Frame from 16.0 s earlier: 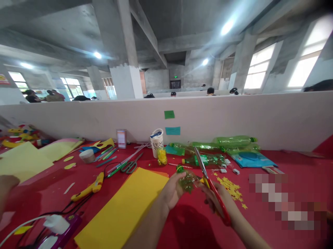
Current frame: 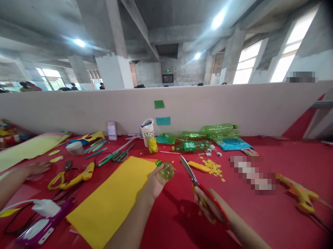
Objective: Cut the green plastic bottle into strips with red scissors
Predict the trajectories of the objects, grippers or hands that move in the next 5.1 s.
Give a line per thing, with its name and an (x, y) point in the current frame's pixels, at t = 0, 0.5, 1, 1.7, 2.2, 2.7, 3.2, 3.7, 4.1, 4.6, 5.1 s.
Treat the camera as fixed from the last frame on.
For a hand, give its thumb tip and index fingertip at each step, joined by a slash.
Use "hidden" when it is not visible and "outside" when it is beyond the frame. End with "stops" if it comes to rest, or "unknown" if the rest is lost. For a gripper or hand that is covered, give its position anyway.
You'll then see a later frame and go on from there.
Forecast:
red-handled scissors: (199, 187) (197, 191) (195, 196) (196, 198) (198, 199) (199, 200) (198, 201) (198, 203) stops

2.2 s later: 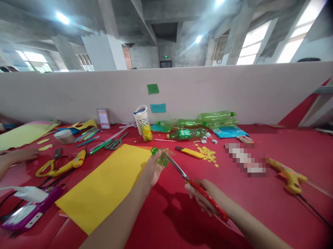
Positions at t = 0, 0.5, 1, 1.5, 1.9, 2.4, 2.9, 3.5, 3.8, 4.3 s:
right hand: (185, 184)/(193, 199) (185, 186)/(195, 199) (184, 186)/(194, 199) (184, 188)/(194, 203) (180, 190)/(192, 205) (182, 188)/(192, 204) (180, 191)/(192, 204) (180, 192)/(193, 204) (182, 189)/(192, 205) (183, 188)/(192, 205)

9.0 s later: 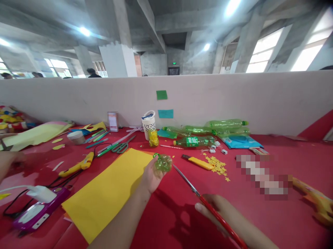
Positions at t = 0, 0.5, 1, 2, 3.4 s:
cut green plastic bottle top: (163, 163) (168, 166) stops
left hand: (159, 156)/(165, 156) (165, 159)/(171, 159) (166, 158)/(171, 159) (166, 160)/(169, 161) (164, 159)/(166, 158)
right hand: (194, 205)/(209, 214) (198, 196)/(202, 213) (194, 201)/(203, 218) (191, 199)/(204, 217) unknown

